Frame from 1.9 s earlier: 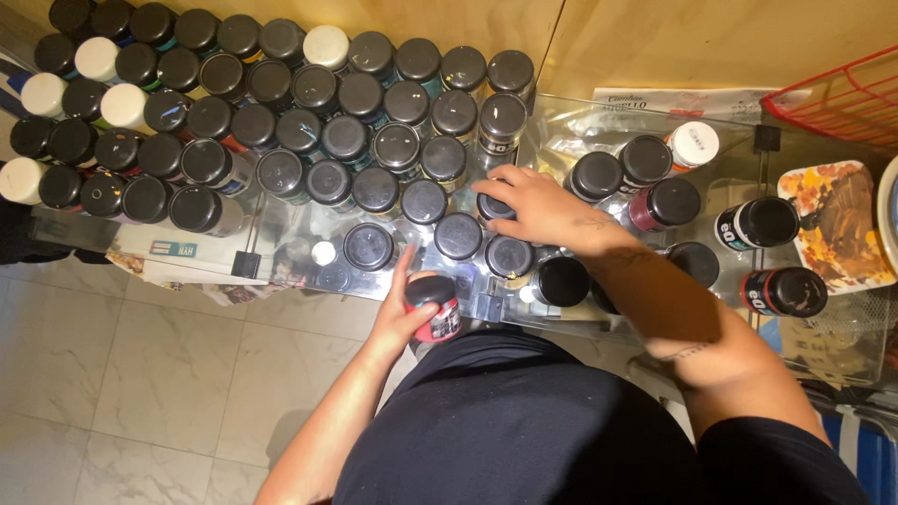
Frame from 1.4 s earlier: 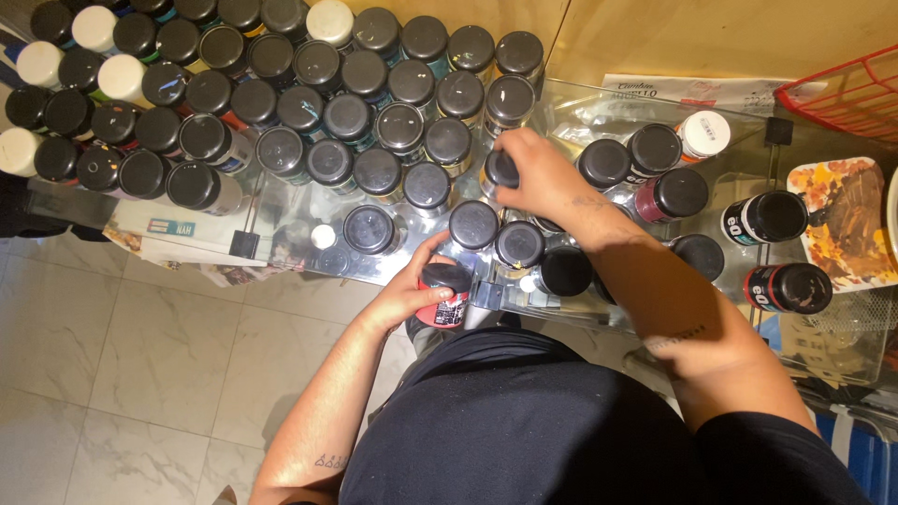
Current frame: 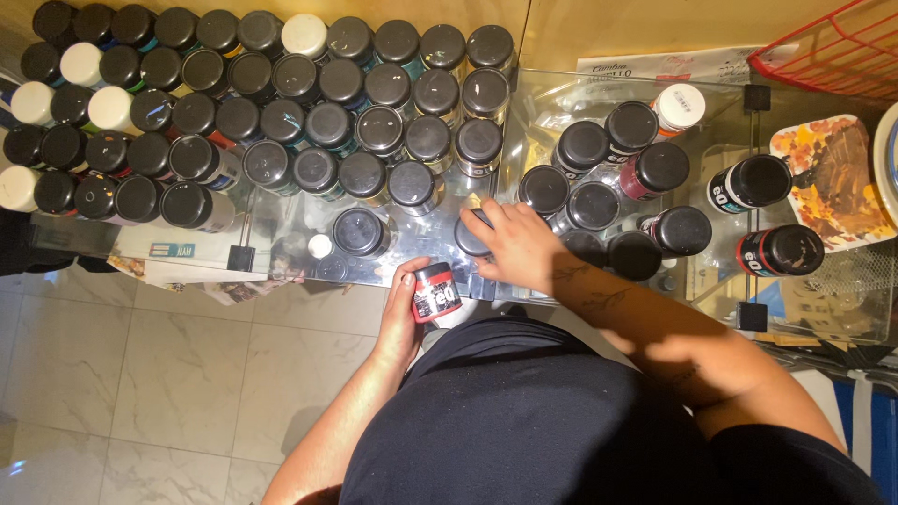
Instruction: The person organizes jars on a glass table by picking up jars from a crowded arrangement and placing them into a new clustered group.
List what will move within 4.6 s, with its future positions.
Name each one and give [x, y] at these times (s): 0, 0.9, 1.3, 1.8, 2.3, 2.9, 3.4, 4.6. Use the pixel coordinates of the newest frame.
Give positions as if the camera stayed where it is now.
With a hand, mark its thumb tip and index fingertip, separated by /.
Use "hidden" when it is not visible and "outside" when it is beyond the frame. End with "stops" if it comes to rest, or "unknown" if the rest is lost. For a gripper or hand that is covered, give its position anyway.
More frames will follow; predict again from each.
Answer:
red paint jar with black lid: [435, 292] [441, 235] [462, 195] [455, 190] [468, 188] stops
dark red paint jar with black lid: [476, 231] [511, 249] stops
left hand: [407, 275]/[422, 260] [473, 261]/[428, 208] [469, 230]/[478, 158] [465, 219]/[469, 165] [467, 216]/[475, 164] [471, 194]/[433, 147] [498, 210]/[481, 162] [615, 214]/[622, 186]
right hand: [481, 263]/[461, 212] [523, 296]/[496, 261] [610, 235]/[603, 216] [545, 173]/[539, 136] [498, 151]/[484, 120] [495, 120]/[486, 82] [665, 119]/[659, 89] [646, 216]/[655, 159]

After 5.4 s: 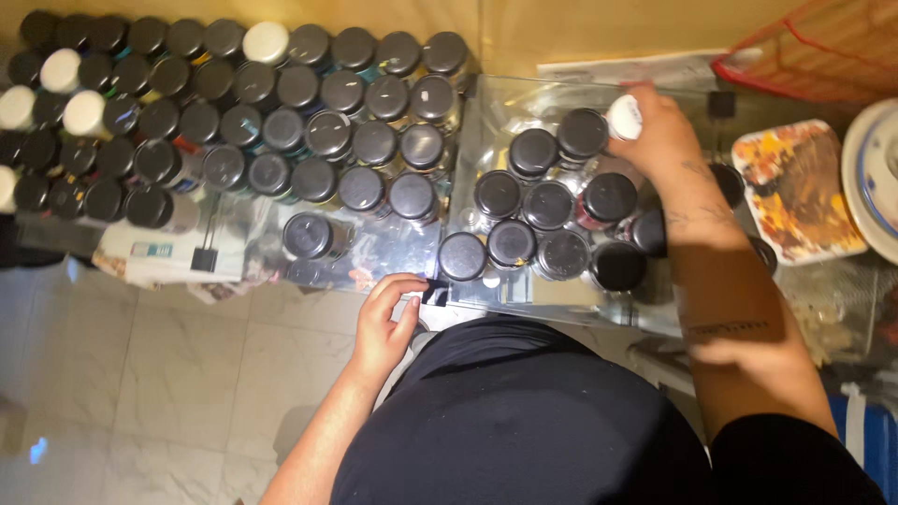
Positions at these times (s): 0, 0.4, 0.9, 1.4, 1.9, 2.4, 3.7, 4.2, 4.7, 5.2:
white paint jar with teal label: [313, 237] [313, 237] [313, 237] [314, 239] [311, 244] [308, 264] [249, 255] [217, 223] [213, 215] [213, 215]
pale pink paint jar with stained black lid: [511, 244] [511, 244] [511, 244] [511, 244] [511, 244] [507, 247] [460, 302] [396, 286] [458, 306] [503, 271]
magenta paint jar with black lid: [608, 201] [608, 201] [610, 198] [622, 177] [593, 188] stops
left hand: [416, 296]/[425, 289] [437, 294]/[447, 289] [435, 290]/[447, 287] [336, 265]/[295, 227] [277, 257]/[276, 221] [271, 258]/[289, 234] [197, 245]/[246, 234] [231, 238]/[170, 205] [255, 261]/[216, 232] [436, 286]/[443, 228]
right hand: [612, 146]/[621, 91] [613, 144]/[660, 80] [606, 234]/[612, 174] [607, 214]/[639, 158] [577, 219]/[594, 171] [489, 287]/[482, 226] [448, 306]/[443, 263] [357, 304]/[393, 256] [416, 311]/[442, 283] [491, 295]/[492, 246]

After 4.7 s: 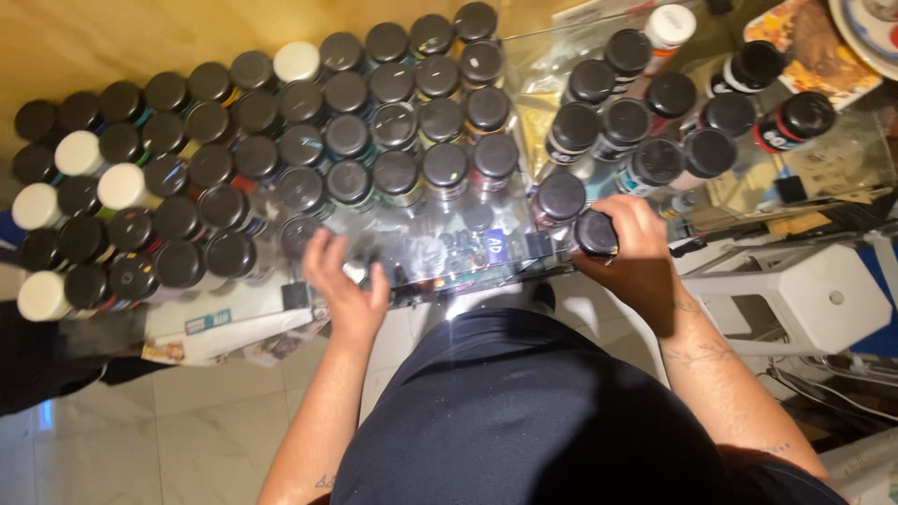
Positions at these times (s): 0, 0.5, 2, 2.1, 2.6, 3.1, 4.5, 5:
white eQ Tiza paint jar: [749, 69] [749, 69] [746, 67] [727, 78] [415, 227] [360, 235] stops
dark red paint jar with black lid: [557, 199] [558, 199] [555, 179] stops
pale pink paint jar with stained black lid: [595, 234] [606, 198] stops
gray paint jar with teal label: [588, 84] [588, 84] [588, 84] [588, 84] [588, 84] [588, 84] [593, 75] [551, 50]
cream eQ paint jar with black lid: [626, 55] [626, 55] [626, 55] [626, 55] [626, 55] [626, 55] [619, 59] [653, 4]
left hand: [378, 262]/[343, 237] [569, 221]/[571, 157] [599, 186]/[573, 135] [601, 190]/[577, 136] [353, 284]/[327, 258] [312, 279]/[299, 248] [604, 101]/[584, 62] [534, 24]/[533, 17]
right hand: [568, 246]/[592, 205] [610, 220]/[607, 167] [859, 15]/[746, 6] [825, 31]/[722, 14] [421, 260]/[406, 195] [363, 261]/[356, 209] [642, 80]/[614, 32] outside

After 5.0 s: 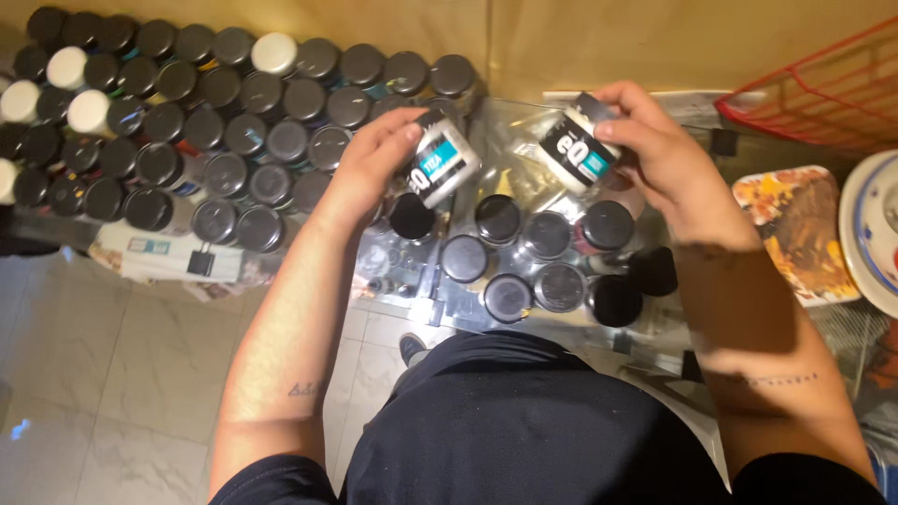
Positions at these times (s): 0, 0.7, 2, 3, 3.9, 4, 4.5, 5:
gray paint jar with teal label: [439, 157] [255, 246] [293, 316] [269, 320] [317, 320] [332, 313] [400, 280] [398, 272]
cream eQ paint jar with black lid: [582, 142] [388, 248] [307, 244] stops
off-white eQ paint jar with black lid: [497, 220] [497, 220] [493, 218] [376, 248] [352, 258] stops
left hand: [418, 130]/[435, 118] [256, 266]/[237, 208] [269, 333]/[279, 277] [207, 306]/[244, 293] [290, 330]/[296, 288] [310, 344]/[312, 282] [396, 310]/[401, 262] [467, 334]/[476, 283]
right hand: [601, 129]/[593, 107] [379, 263]/[384, 203] [486, 250]/[482, 190] [349, 282]/[364, 213] [366, 303]/[375, 264] [385, 311]/[389, 282] [495, 328]/[494, 319] [551, 320]/[555, 260]

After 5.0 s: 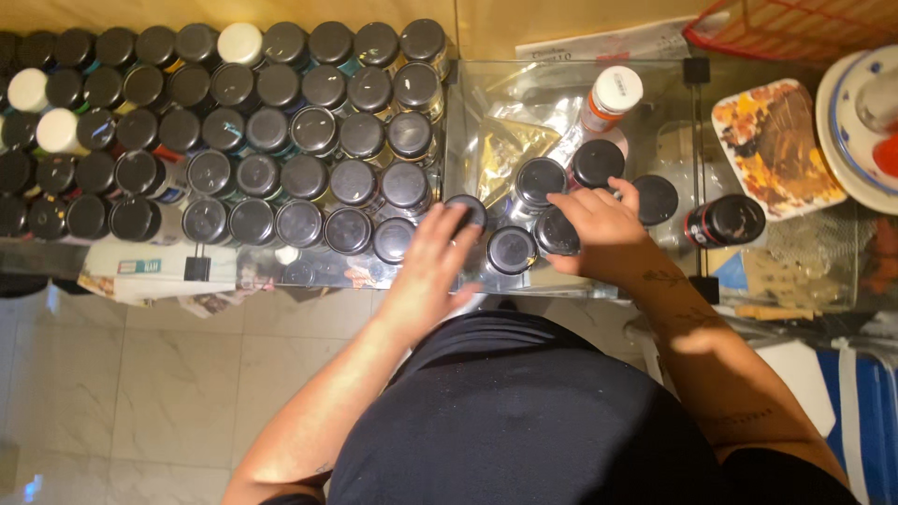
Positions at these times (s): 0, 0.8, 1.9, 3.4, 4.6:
pale pink paint jar with stained black lid: [511, 250] [532, 252] [320, 366] [362, 346] [329, 380]
pale blue paint jar with black lid: [558, 230] [642, 189] [433, 222] [471, 163] [471, 163]
beige paint jar with black lid: [612, 235] [612, 235] [612, 235] [606, 247] [463, 243]
left hand: [476, 284]/[479, 228] [548, 293]/[540, 225] [265, 370]/[315, 352] [334, 339]/[351, 335] [293, 375]/[325, 370]
right hand: [556, 261]/[551, 199] [686, 153]/[647, 156] [441, 255]/[420, 199] [578, 258]/[643, 238] [440, 264]/[481, 225]

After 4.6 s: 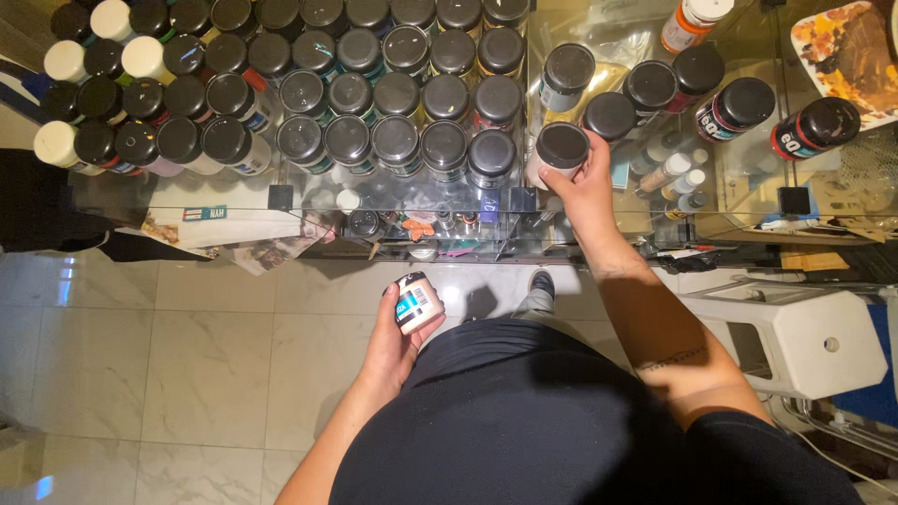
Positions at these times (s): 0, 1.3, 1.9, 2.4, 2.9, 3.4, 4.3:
pale pink paint jar with stained black lid: [415, 303] [431, 223] [551, 56] [558, 97] [557, 108] [557, 105] hidden
pale blue paint jar with black lid: [565, 74] [559, 72] [620, 13] outside [703, 154] [711, 142] [711, 142]
black-labeled eQ paint jar: [734, 109] [734, 109] [734, 109] [734, 109] [734, 109] [734, 109] [770, 85]
left hand: [393, 286]/[417, 288] [401, 206]/[425, 202] [581, 78]/[549, 11] [562, 127]/[567, 67] [573, 144]/[565, 87] [570, 153]/[563, 80] [637, 150]/[628, 79]
right hand: [539, 172]/[582, 130] [552, 101]/[562, 33] outside outside [713, 182]/[688, 138] [748, 122]/[730, 86] [783, 107]/[764, 53]

